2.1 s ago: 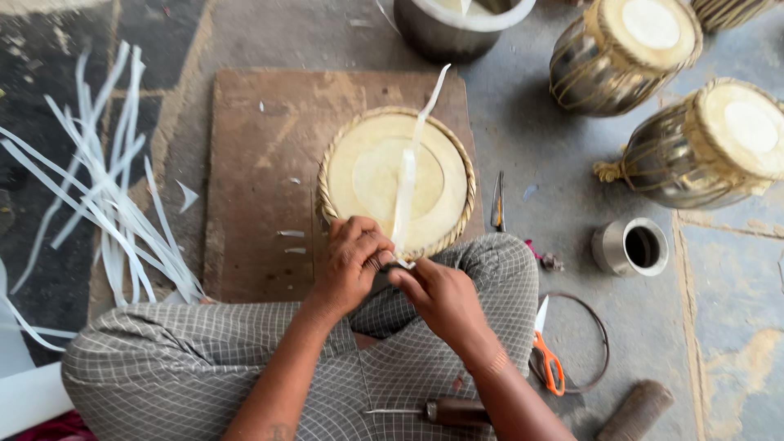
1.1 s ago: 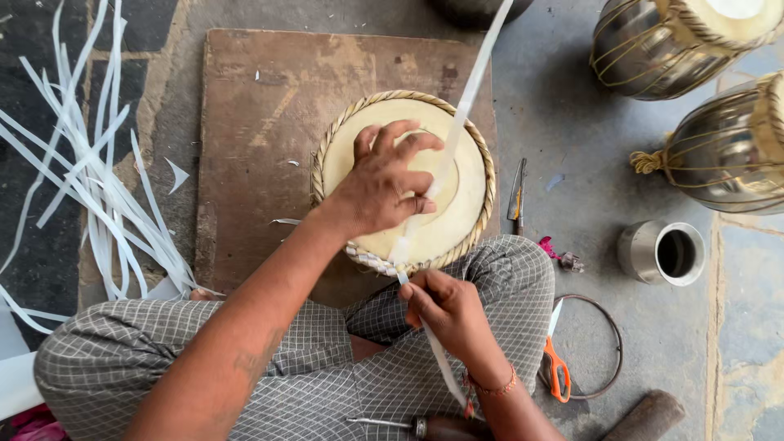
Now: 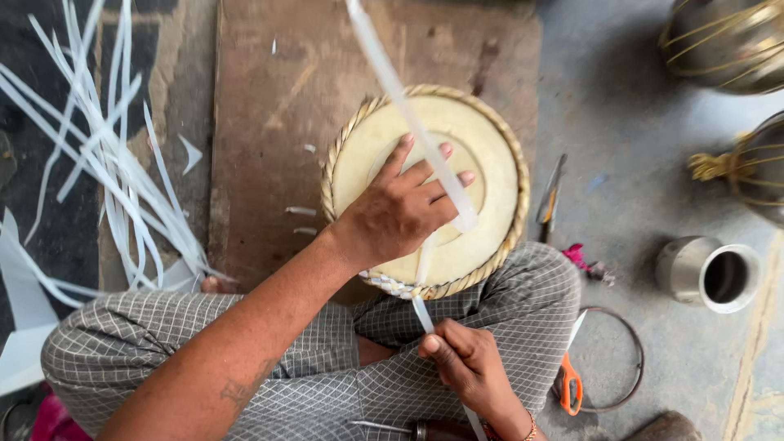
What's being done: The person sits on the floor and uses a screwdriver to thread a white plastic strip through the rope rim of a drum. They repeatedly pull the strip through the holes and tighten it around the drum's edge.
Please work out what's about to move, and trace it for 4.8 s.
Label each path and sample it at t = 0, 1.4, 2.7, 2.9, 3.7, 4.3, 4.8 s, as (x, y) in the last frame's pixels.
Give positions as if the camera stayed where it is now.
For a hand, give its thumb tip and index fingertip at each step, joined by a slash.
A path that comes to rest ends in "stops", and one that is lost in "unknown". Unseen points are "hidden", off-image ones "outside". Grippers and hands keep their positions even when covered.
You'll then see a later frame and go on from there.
metal tabla drum with cream head and braided rim: (425, 192) (372, 209) (372, 230) (368, 224) (414, 293) (405, 329) (405, 329)
long white plastic strip: (425, 251) (455, 262) (455, 262) (455, 262) (455, 262) (476, 243) (442, 353)
screwdriver with dark wooden handle: (429, 431) (431, 254) (459, 346) (466, 363) (445, 437) outside outside
left hand: (446, 208)/(459, 190) (430, 305)/(423, 296) (437, 308)/(431, 293) (439, 301)/(435, 289) (431, 336)/(428, 317) (473, 245)/(468, 244) (436, 401)/(449, 387)
right hand: (424, 336)/(426, 350) (558, 234)/(567, 189) (540, 356)/(509, 308) (543, 377)/(521, 326) (469, 399)/(467, 352) (481, 379)/(465, 358) (482, 429)/(470, 421)

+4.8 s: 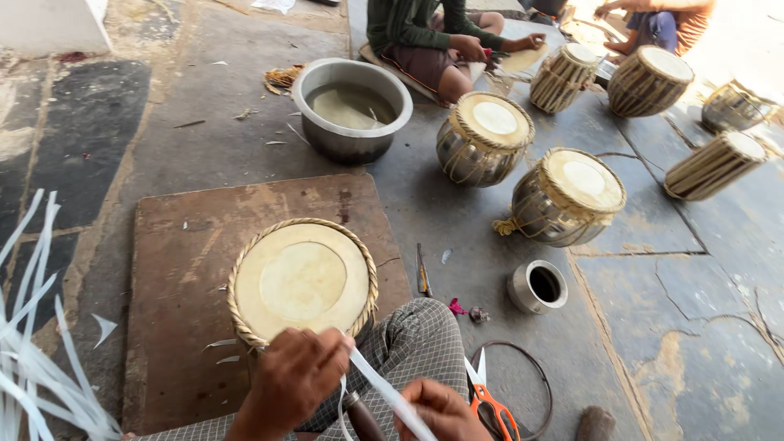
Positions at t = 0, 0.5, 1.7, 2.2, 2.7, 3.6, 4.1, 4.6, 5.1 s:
metal tabla drum with cream head and braided rim: (303, 292) (303, 292) (286, 276) (285, 271) (287, 267) (295, 267) (295, 271) (295, 263) (293, 248)
long white plastic strip: (358, 361) (312, 353) (312, 319) (308, 322) (321, 337) (324, 348) (387, 390) (352, 374) (345, 367)
screwdriver with dark wooden handle: (355, 410) (355, 410) (354, 398) (353, 401) (404, 409) outside stops
left hand: (346, 362)/(351, 345) (290, 338)/(277, 324) (302, 322)/(289, 332) (310, 322)/(299, 333) (321, 333)/(312, 331) (320, 355)/(312, 337) (314, 363)/(303, 346) (312, 346)/(303, 329) (312, 346)/(300, 329)
right hand: (403, 402)/(395, 404) (399, 410)/(391, 414) (352, 406)/(359, 377) (349, 412)/(352, 383) (403, 430)/(400, 396) (340, 352)/(340, 361) (479, 416)/(489, 432) (332, 354)/(333, 364) (348, 369)/(354, 392)

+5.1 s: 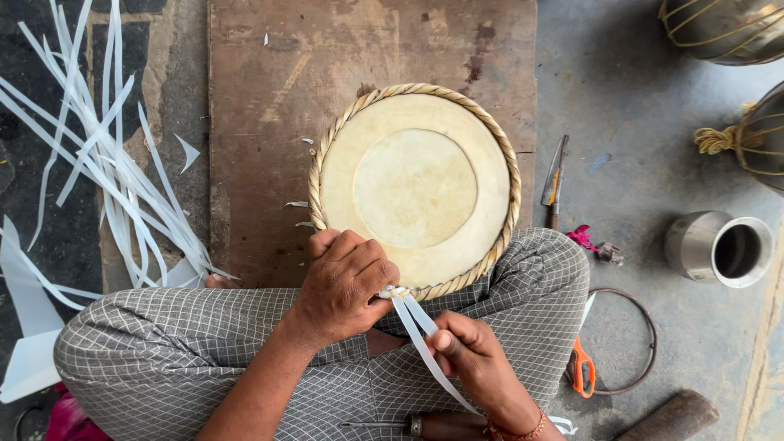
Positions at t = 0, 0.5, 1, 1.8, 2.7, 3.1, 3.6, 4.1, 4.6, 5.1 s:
metal tabla drum with cream head and braided rim: (414, 191) (419, 191) (400, 222) (397, 211) (395, 204) (388, 201) (392, 203) (387, 201) (385, 204) (378, 210)
long white plastic strip: (435, 343) (442, 369) (514, 210) (367, 160) stops
screwdriver with dark wooden handle: (429, 425) (429, 425) outside (498, 323) (500, 318) (498, 323) (508, 290) (481, 294) (482, 300) (474, 300)
left hand: (402, 296)/(393, 281) (402, 292)/(402, 283) (418, 212)/(389, 209) (425, 209)/(404, 210) (450, 244)/(414, 202) (451, 254)/(417, 206) (447, 260)/(404, 215) (439, 259)/(392, 213) (441, 262)/(394, 217) (434, 257)/(388, 218)
right hand: (435, 331)/(434, 354) (452, 376)/(429, 360) outside/(427, 417) (496, 355)/(507, 298) (497, 350)/(511, 286) (496, 351)/(515, 281) (509, 315)/(504, 261) (484, 309)/(478, 257) (492, 319)/(490, 261) (470, 315)/(484, 261)

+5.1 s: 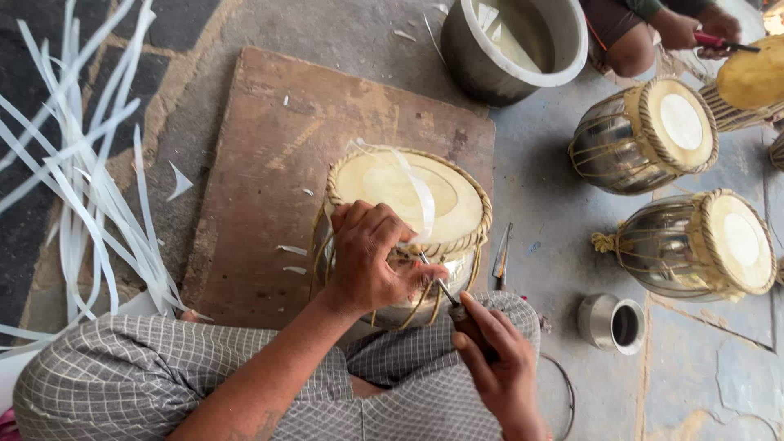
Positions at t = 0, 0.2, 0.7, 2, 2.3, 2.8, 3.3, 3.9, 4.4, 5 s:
metal tabla drum with cream head and braided rim: (402, 230) (404, 227) (417, 228) (417, 234) (410, 238) (415, 235) (413, 234) (418, 231) stops
long white plastic strip: (416, 184) (416, 184) (416, 184) (540, 313) (442, 234) (436, 247) (424, 244) (433, 219) (427, 217) (417, 205)
screwdriver with dark wooden handle: (462, 318) (453, 322) (427, 319) (431, 341) (431, 341) (431, 341) (431, 341) (421, 343) (415, 342) outside
left hand: (447, 272)/(406, 239) (450, 275)/(407, 242) (444, 260)/(426, 248) (445, 260)/(438, 250) (454, 270)/(453, 250) (463, 292)/(463, 270) (457, 278)/(449, 274) (443, 258)/(424, 256) (448, 263)/(431, 263) (437, 275)/(440, 268)
right hand: (459, 332)/(469, 287) (455, 336)/(450, 298) (406, 332)/(434, 296) (688, 420)/(663, 427) (468, 263)/(460, 255) (456, 289)/(461, 279) (432, 328)/(443, 314) (398, 365)/(415, 340) (378, 358)/(415, 344) outside

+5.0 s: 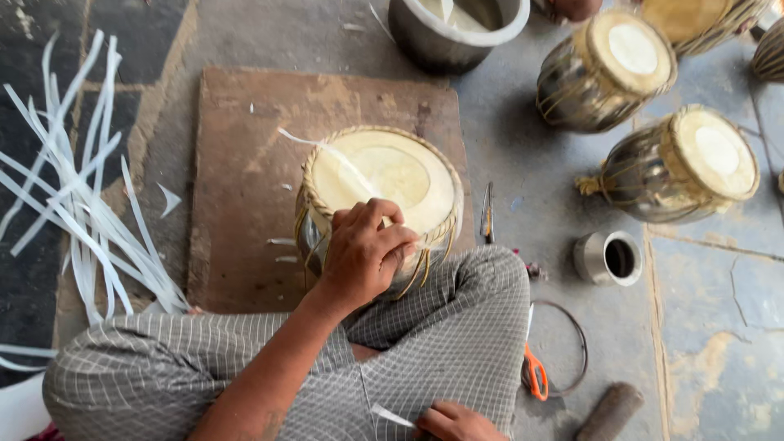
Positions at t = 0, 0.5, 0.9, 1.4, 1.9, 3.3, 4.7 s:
long white plastic strip: (361, 186) (398, 215) (418, 259) (401, 259) (404, 259) (407, 248) (407, 248)
screwdriver with dark wooden handle: (419, 428) (426, 418) (426, 418) (426, 418) (426, 418) (474, 299) (471, 281)
left hand: (411, 248)/(410, 241) (404, 255)/(415, 245) (407, 258)/(406, 247) (397, 256)/(396, 253) (407, 269)/(400, 247) (399, 245)/(396, 228) (429, 258)/(385, 235)
right hand: (430, 426)/(422, 421) (419, 271)/(420, 288) (495, 391)/(509, 384) (407, 303)/(430, 304) (403, 292)/(416, 293) (472, 329)/(475, 285) (472, 304)/(468, 266)

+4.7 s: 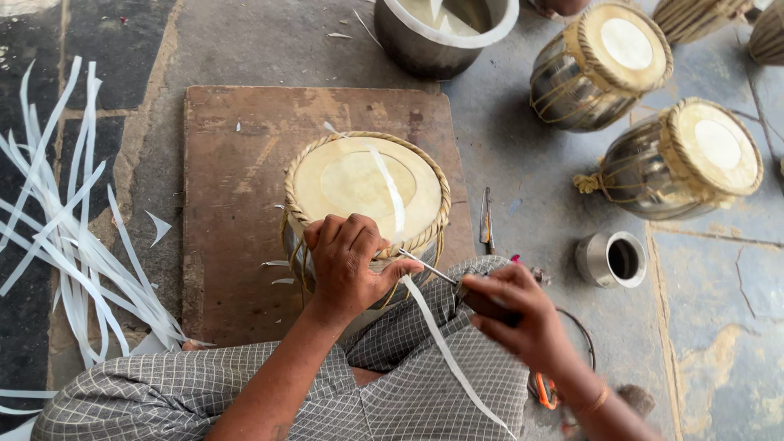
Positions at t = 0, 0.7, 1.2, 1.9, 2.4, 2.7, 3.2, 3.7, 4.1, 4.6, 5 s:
metal tabla drum with cream head and braided rim: (366, 214) (369, 227) (377, 240) (376, 240) (377, 241) (377, 241) (377, 241) (377, 241) (376, 232) (370, 229) (379, 226)
long white plastic strip: (402, 263) (402, 263) (402, 263) (418, 310) (393, 267) (353, 271) (372, 262) (366, 268) (368, 262) (378, 270) (397, 284)
screwdriver with dark wooden handle: (470, 296) (417, 324) (412, 338) (428, 350) (428, 350) (428, 350) (428, 350) (428, 350) (422, 339) (412, 338) (451, 376)
left hand: (426, 273)/(381, 249) (413, 279)/(390, 272) (406, 282)/(391, 281) (404, 290)/(403, 281) (399, 274)/(392, 273) (392, 285)/(394, 271) (414, 302)/(409, 280) (394, 279)/(391, 275) (387, 273)/(380, 265) (391, 275)/(387, 271) (402, 292)/(401, 275)
right hand: (472, 317)/(467, 279) (426, 333)/(402, 313) (419, 340)/(395, 323) (463, 358)/(443, 356) (445, 258)/(437, 265) (395, 305)/(395, 298) (415, 295)/(410, 285) (424, 293)/(433, 269) (402, 362)/(418, 318) (391, 357)/(410, 328) (452, 400)/(449, 373)

